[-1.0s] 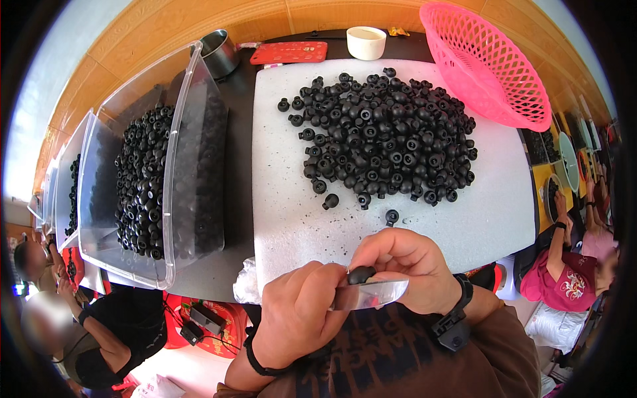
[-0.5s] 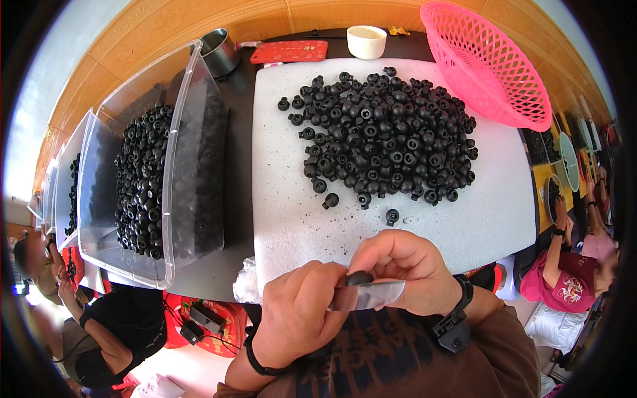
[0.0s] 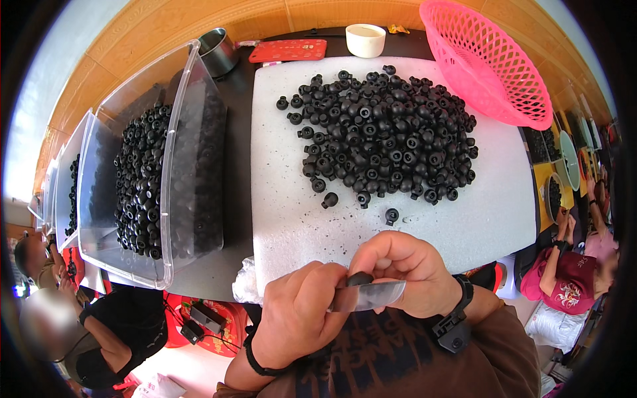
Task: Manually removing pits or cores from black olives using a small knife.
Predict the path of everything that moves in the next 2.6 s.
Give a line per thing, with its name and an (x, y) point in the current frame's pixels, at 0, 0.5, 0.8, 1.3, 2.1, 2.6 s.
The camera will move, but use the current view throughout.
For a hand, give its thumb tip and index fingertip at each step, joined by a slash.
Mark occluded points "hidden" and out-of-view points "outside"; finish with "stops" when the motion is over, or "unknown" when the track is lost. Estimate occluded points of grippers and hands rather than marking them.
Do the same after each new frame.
small knife: (355, 297) (296, 242) (299, 263) (291, 242) (249, 229) (268, 268)
black olive-shaped piece: (359, 279) (369, 317) (366, 274) (344, 287) hidden hidden
black olive-shaped piece: (329, 200) (329, 200) (329, 200) (329, 200) (322, 204) (336, 270)
left hand: (350, 284)/(341, 276) (307, 250)/(301, 246) (326, 273)/(320, 273) (316, 260)/(320, 267) (279, 247)/(285, 257) (301, 281)/(306, 281)
right hand: (371, 291)/(357, 270) (378, 327)/(367, 309) (374, 283)/(359, 267) (353, 295)/(341, 271) (338, 215)/(333, 204) (347, 279)/(331, 254)

